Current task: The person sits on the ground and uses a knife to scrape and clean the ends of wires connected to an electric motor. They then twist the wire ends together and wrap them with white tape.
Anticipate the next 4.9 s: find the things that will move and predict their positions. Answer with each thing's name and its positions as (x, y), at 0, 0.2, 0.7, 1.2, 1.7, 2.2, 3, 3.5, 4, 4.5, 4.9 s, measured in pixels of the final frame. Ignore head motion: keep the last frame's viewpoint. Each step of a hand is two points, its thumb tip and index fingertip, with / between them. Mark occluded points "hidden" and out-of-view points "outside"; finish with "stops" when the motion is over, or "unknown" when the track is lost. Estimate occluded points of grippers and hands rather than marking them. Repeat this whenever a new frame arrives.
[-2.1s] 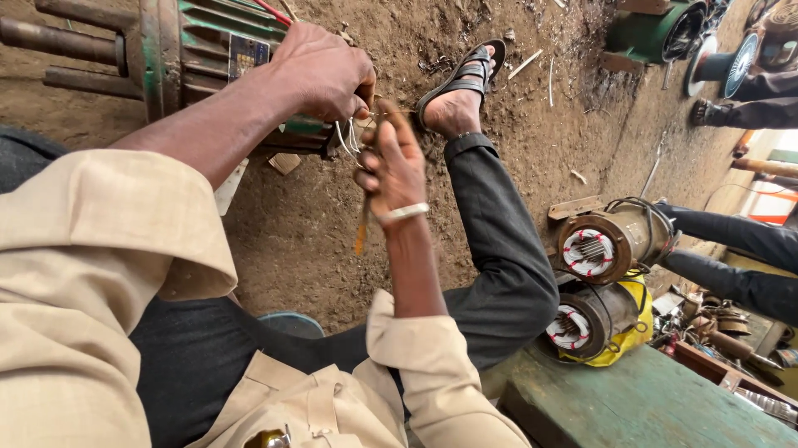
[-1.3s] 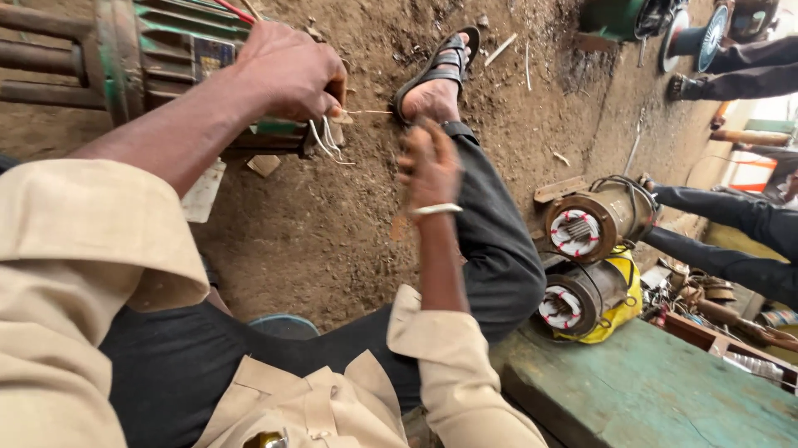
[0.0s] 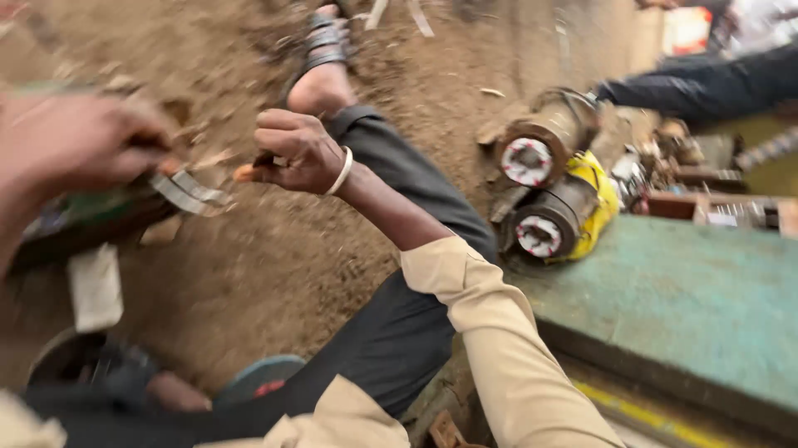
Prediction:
knife blade with orange end: (262, 162) (264, 171) (269, 191) (273, 209) stops
single motor lead with bare copper tip: (212, 161) hidden hidden hidden (235, 103) (227, 104) (222, 115) (219, 121) (215, 115) (213, 115) (209, 112)
right hand: (250, 185)/(278, 158) (239, 201)/(246, 151) (278, 230)/(284, 186) (243, 176)/(255, 120) (250, 90)/(253, 92) (228, 122)/(235, 107) (269, 98)/(270, 116) (221, 138)/(220, 121) (233, 143)/(230, 107) (220, 126)/(224, 111) (213, 111)/(221, 117)

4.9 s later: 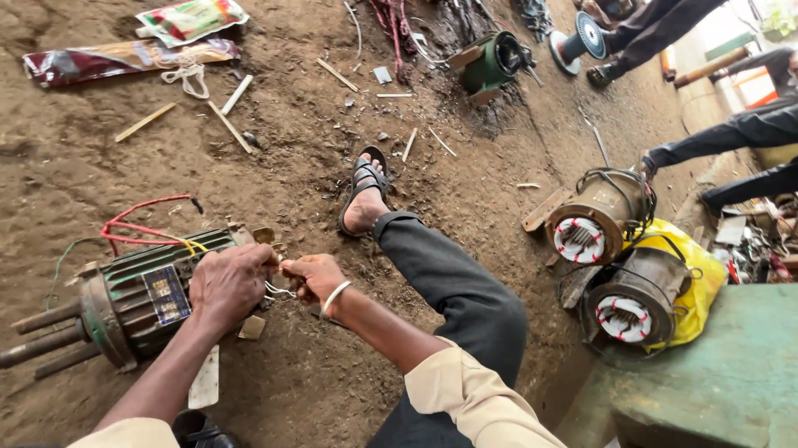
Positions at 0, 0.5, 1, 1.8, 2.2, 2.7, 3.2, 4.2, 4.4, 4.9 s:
single motor lead with bare copper tip: (278, 261) (282, 262) (274, 265) (275, 266) (275, 266) (276, 264) (277, 262) (246, 254) (240, 254) (223, 255)
bunch of white motor wires: (276, 291) (276, 291) (276, 291) (276, 291) (276, 291) (276, 291) (276, 291) (276, 291) (276, 291) (242, 299)
left hand: (265, 264)/(269, 264) (264, 258)/(263, 259) (256, 260)/(258, 267) (255, 263)/(256, 270) (257, 264)/(256, 269) (258, 264)/(255, 268) (260, 259)/(256, 266) (220, 233)/(216, 252) (214, 244)/(198, 263) (229, 371)/(200, 368)
right hand: (281, 260)/(287, 262) (289, 254)/(293, 268) (284, 259)/(290, 263) (282, 271)/(290, 263) (285, 283)/(293, 257) (289, 279)/(296, 254) (287, 278)/(297, 262) (273, 277)/(278, 265) (258, 318)/(264, 305) (270, 301)/(286, 299)

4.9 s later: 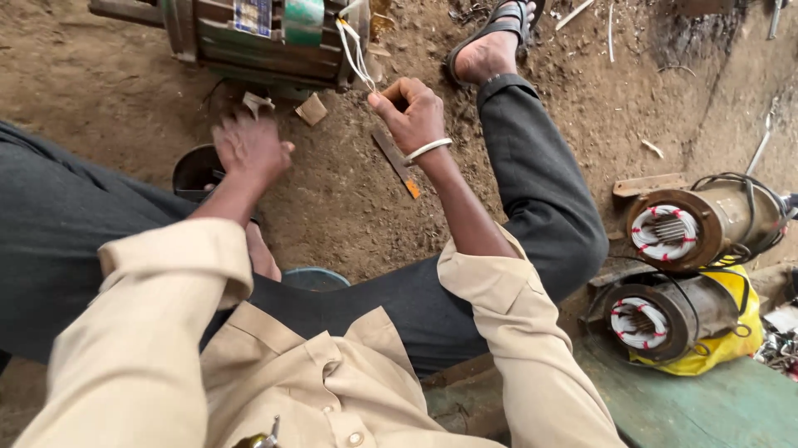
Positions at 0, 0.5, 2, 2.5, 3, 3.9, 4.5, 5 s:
bunch of white motor wires: (357, 57) (354, 45) hidden hidden hidden (368, 43) (350, 53) (346, 61)
left hand: (289, 141)/(267, 121) (349, 102)/(349, 93) unknown
right hand: (369, 93)/(382, 103) (377, 72)/(379, 69) unknown

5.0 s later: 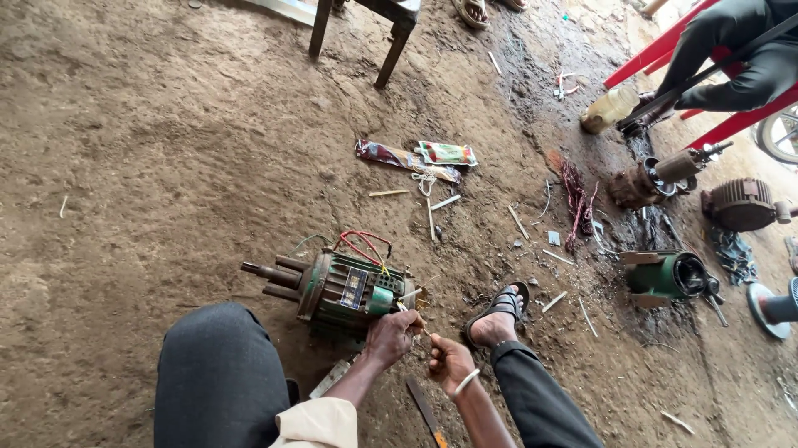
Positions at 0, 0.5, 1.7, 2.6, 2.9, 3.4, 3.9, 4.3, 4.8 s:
bunch of white motor wires: (407, 312) (410, 315) (408, 330) (415, 332) (413, 331) (409, 330) (402, 319) (406, 318) (407, 326)
right hand: (432, 332)/(432, 341) (435, 340)/(434, 344) (426, 344)/(423, 330) (431, 332)/(440, 331) (428, 338)/(438, 341) (424, 341)/(426, 346) (416, 337)/(415, 348) (420, 340)/(421, 332) (415, 334)/(421, 329)

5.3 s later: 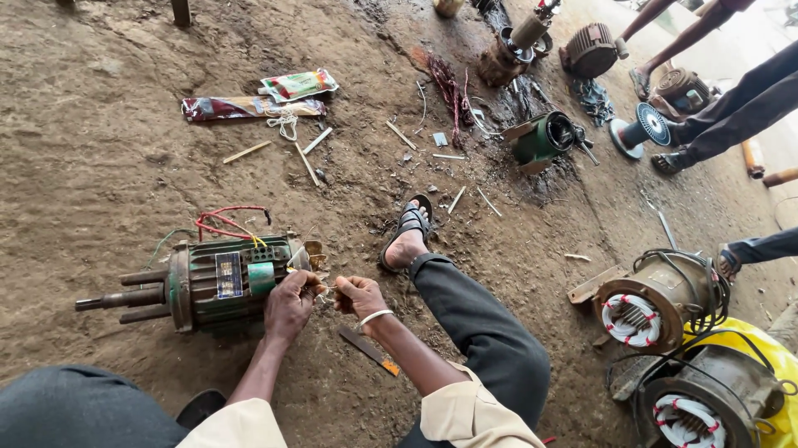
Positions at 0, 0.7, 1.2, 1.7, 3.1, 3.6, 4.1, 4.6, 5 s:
bunch of white motor wires: (322, 292) (320, 289) (321, 293) (319, 290) (336, 301) (290, 273) stops
small white round piece with dark leads: hidden hidden hidden hidden hidden hidden hidden (265, 338) (298, 337)
left hand: (319, 287)/(317, 281) (321, 284)/(317, 282) (326, 281)/(320, 277) (323, 283)/(317, 279) (342, 303)/(333, 290) (318, 350)/(311, 353) (288, 325)/(278, 317) (282, 350)/(264, 329) (307, 328)/(305, 341)
right hand: (339, 276)/(337, 288) (329, 285)/(345, 285) (330, 293)/(334, 286) (339, 283)/(338, 277) (552, 303)/(534, 281) (503, 302)/(508, 289) (442, 331)/(446, 312) (441, 340)/(444, 312) (317, 354)/(303, 318)

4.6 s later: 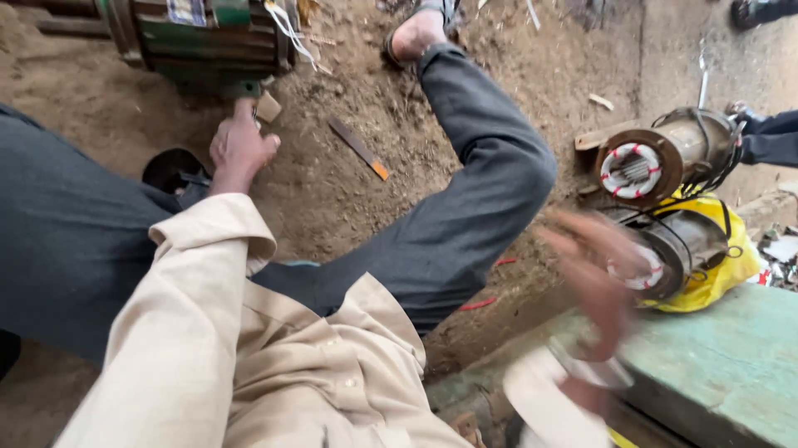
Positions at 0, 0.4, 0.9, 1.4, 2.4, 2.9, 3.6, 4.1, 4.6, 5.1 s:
bunch of white motor wires: (292, 35) (292, 35) (292, 35) (292, 35) (300, 47) stops
small white round piece with dark leads: (253, 115) (300, 122) (312, 113) (299, 116) (306, 132) (299, 131) (301, 129) (298, 133) (299, 130) (296, 127)
left hand: (273, 135)/(252, 102) (315, 113)/(307, 130) (310, 109)/(305, 81) (276, 83)/(279, 87) (312, 104)/(309, 100) (317, 103)/(318, 98) (319, 99)/(321, 96) (321, 100)/(321, 94) (319, 99)/(320, 91) (305, 91)/(307, 88)
right hand: (491, 175)/(506, 142) (319, 149)/(310, 100) (318, 130)/(319, 122) (324, 98)/(319, 97) (336, 96)/(338, 88) (327, 99)/(328, 113) (324, 101)/(334, 95) (329, 109)/(338, 99) (328, 98)/(339, 91) (325, 113)/(335, 104)

